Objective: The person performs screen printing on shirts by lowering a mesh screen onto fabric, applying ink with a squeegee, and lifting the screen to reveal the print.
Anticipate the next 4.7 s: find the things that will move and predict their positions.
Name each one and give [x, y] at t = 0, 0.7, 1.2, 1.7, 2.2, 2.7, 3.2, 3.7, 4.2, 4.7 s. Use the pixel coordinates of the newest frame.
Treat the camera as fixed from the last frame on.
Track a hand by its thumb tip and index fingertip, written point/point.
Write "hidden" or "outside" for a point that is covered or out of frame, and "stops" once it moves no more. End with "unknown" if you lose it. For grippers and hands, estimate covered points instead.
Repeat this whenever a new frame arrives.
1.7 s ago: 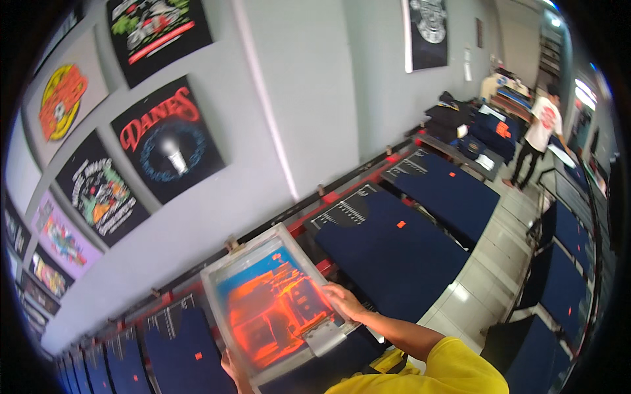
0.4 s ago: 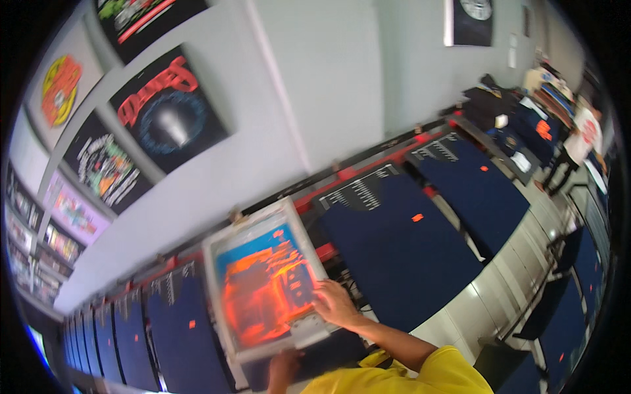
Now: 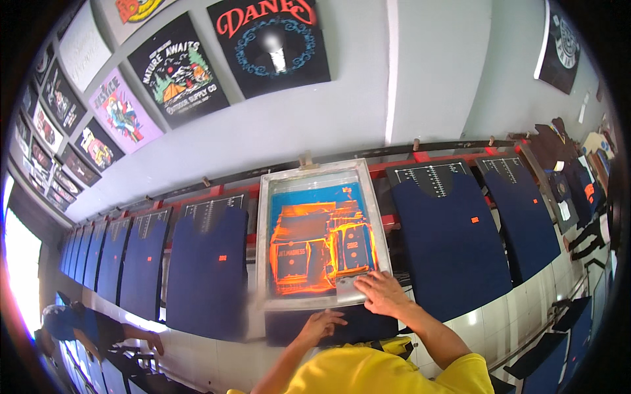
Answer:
small metal squeegee: [352, 289] [350, 229] [358, 245] [356, 289] [358, 292] [358, 292] [358, 292] [357, 291] [356, 285] [353, 257]
left hand: [329, 308]/[342, 315] [334, 306]/[338, 315] [335, 307]/[337, 315] [335, 314]/[340, 316] [283, 291]/[289, 287] [255, 280]/[259, 275] [257, 279]/[258, 273] [321, 297]/[324, 284] [348, 296]/[351, 282] [343, 265]/[345, 254]
right hand: [366, 301]/[358, 283] [360, 236]/[358, 226] [368, 254]/[369, 242] [364, 306]/[363, 287] [368, 279]/[375, 263] [382, 256]/[379, 246] [386, 256]/[382, 246] [372, 306]/[364, 283] [372, 289]/[368, 282] [369, 262]/[365, 253]

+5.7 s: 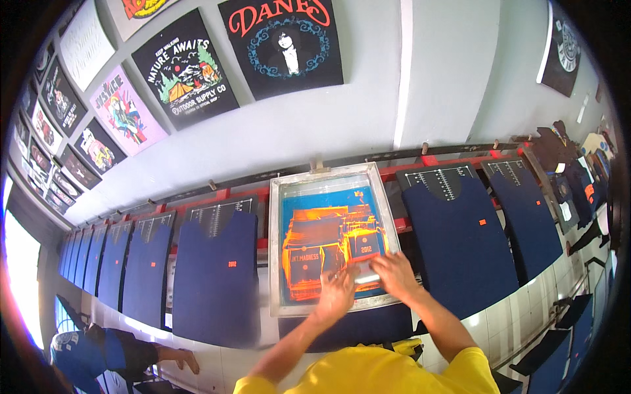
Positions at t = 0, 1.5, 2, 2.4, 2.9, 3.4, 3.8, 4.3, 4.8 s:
metal-framed printing screen with blue mesh and orange ink: [334, 239] [336, 245] [338, 242] [341, 241] [329, 242] [240, 257] [209, 256] [208, 252] [214, 249]
small metal squeegee: [366, 272] [365, 295] [363, 295] [364, 299] [367, 300] [280, 317] [238, 310] [233, 302] [242, 303]
left hand: [356, 284]/[358, 270] [271, 276]/[269, 269] [264, 272]/[268, 270] [266, 273]/[274, 276] [262, 275]/[268, 271] [200, 283]/[207, 278] [177, 274]/[185, 275] [177, 268]/[184, 274] [187, 272]/[193, 270]
right hand: [382, 275]/[376, 266] [395, 260]/[395, 253] [388, 256]/[393, 246] [388, 260]/[394, 249] [411, 257]/[403, 248] [326, 280]/[324, 267] [273, 276]/[278, 266] [271, 267]/[277, 259] [269, 272]/[277, 260]

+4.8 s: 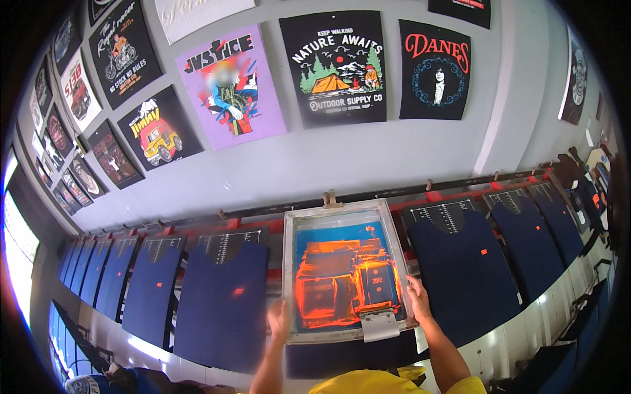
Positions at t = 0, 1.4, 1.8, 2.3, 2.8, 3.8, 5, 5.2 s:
small metal squeegee: [380, 325] [369, 326] [372, 326] [376, 308] [370, 261] [379, 324] [385, 326] [386, 324]
left hand: [284, 303]/[287, 300] [261, 297]/[264, 296] [327, 346]/[335, 349] [352, 336]/[360, 344] [353, 337]/[358, 346] [342, 336]/[350, 345] [278, 315]/[282, 309] [278, 311]/[279, 305]
right hand: [408, 287]/[406, 276] [391, 287]/[398, 273] [384, 342]/[379, 319] [388, 314]/[386, 302] [379, 271]/[382, 261] [382, 335]/[386, 316] [412, 290]/[407, 281] [404, 291]/[405, 281]

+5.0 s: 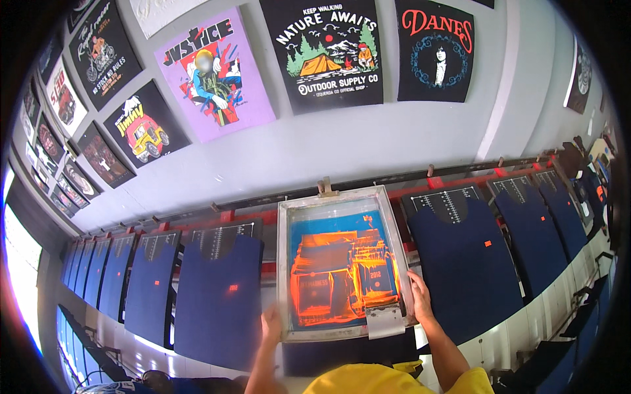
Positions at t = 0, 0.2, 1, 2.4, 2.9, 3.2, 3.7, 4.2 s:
small metal squeegee: [385, 321] [385, 319] [382, 319] [369, 264] [371, 320] [368, 317] [372, 313] [376, 321]
left hand: [275, 309]/[279, 302] [274, 306]/[276, 299] [368, 327]/[374, 313] [358, 273]/[361, 263] [359, 335]/[365, 323] [345, 331]/[349, 316] [277, 301]/[270, 291] [275, 308]/[276, 301]
right hand: [413, 285]/[407, 274] [404, 286]/[405, 274] [398, 324]/[393, 313] [387, 266]/[383, 261] [381, 333]/[381, 316] [372, 331]/[380, 313] [409, 290]/[409, 283] [417, 286]/[408, 277]

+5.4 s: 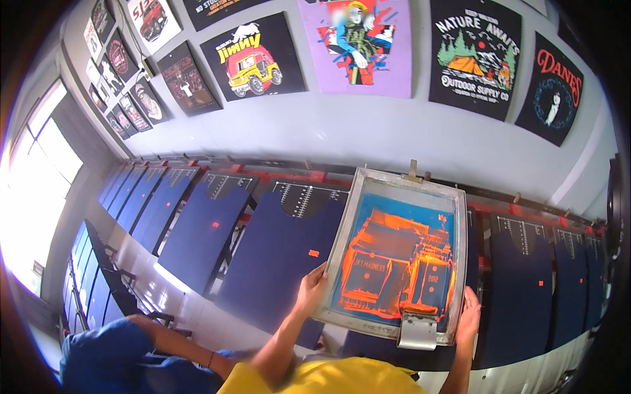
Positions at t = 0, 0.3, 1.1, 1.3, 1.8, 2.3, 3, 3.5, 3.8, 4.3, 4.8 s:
metal-framed printing screen with blue mesh and orange ink: [397, 258] [385, 248] [382, 239] [381, 240] [335, 249] [316, 243] [315, 242] [316, 238] [313, 239] [312, 239] [318, 241]
small metal squeegee: [418, 331] [404, 328] [397, 317] [395, 319] [346, 322] [319, 309] [315, 307] [312, 305] [303, 300] [303, 300] [314, 299]
left hand: [326, 273]/[327, 262] [313, 271]/[315, 260] [309, 269]/[309, 262] [306, 270]/[306, 261] [262, 267]/[267, 262] [246, 253]/[252, 248] [244, 250]/[251, 246] [243, 245]/[248, 242] [230, 267]/[236, 269] [270, 299]/[278, 306] [286, 303]/[293, 314]
right hand: [480, 306]/[468, 289] [466, 302]/[456, 284] [458, 292]/[450, 275] [455, 296]/[448, 278] [402, 297]/[397, 286] [370, 289]/[369, 277] [364, 286]/[365, 274] [353, 282]/[361, 272] [347, 278]/[353, 269] [338, 280]/[351, 270] [319, 312]/[319, 295]

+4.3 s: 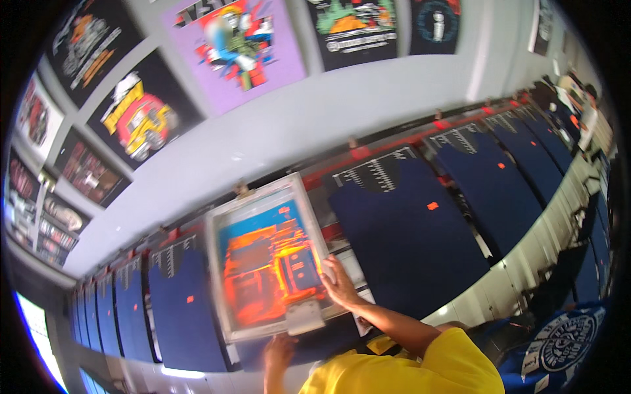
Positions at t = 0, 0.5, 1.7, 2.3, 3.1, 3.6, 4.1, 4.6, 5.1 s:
small metal squeegee: [304, 316] [312, 308] [309, 272] [314, 309] [313, 300] [288, 254] [310, 310] [314, 309] [323, 310]
left hand: [276, 335]/[287, 336] [292, 328]/[305, 333] [295, 327]/[298, 333] [296, 320]/[297, 306] [302, 312]/[299, 297] [277, 269]/[274, 257] [305, 329]/[301, 316] [261, 313]/[254, 301] [226, 307]/[225, 301]
right hand: [319, 278]/[324, 263] [326, 315]/[315, 301] [319, 280]/[318, 267] [332, 308]/[319, 300] [327, 300]/[317, 292] [303, 257]/[298, 252] [322, 324]/[312, 307] [322, 305]/[326, 289] [336, 266]/[337, 258]

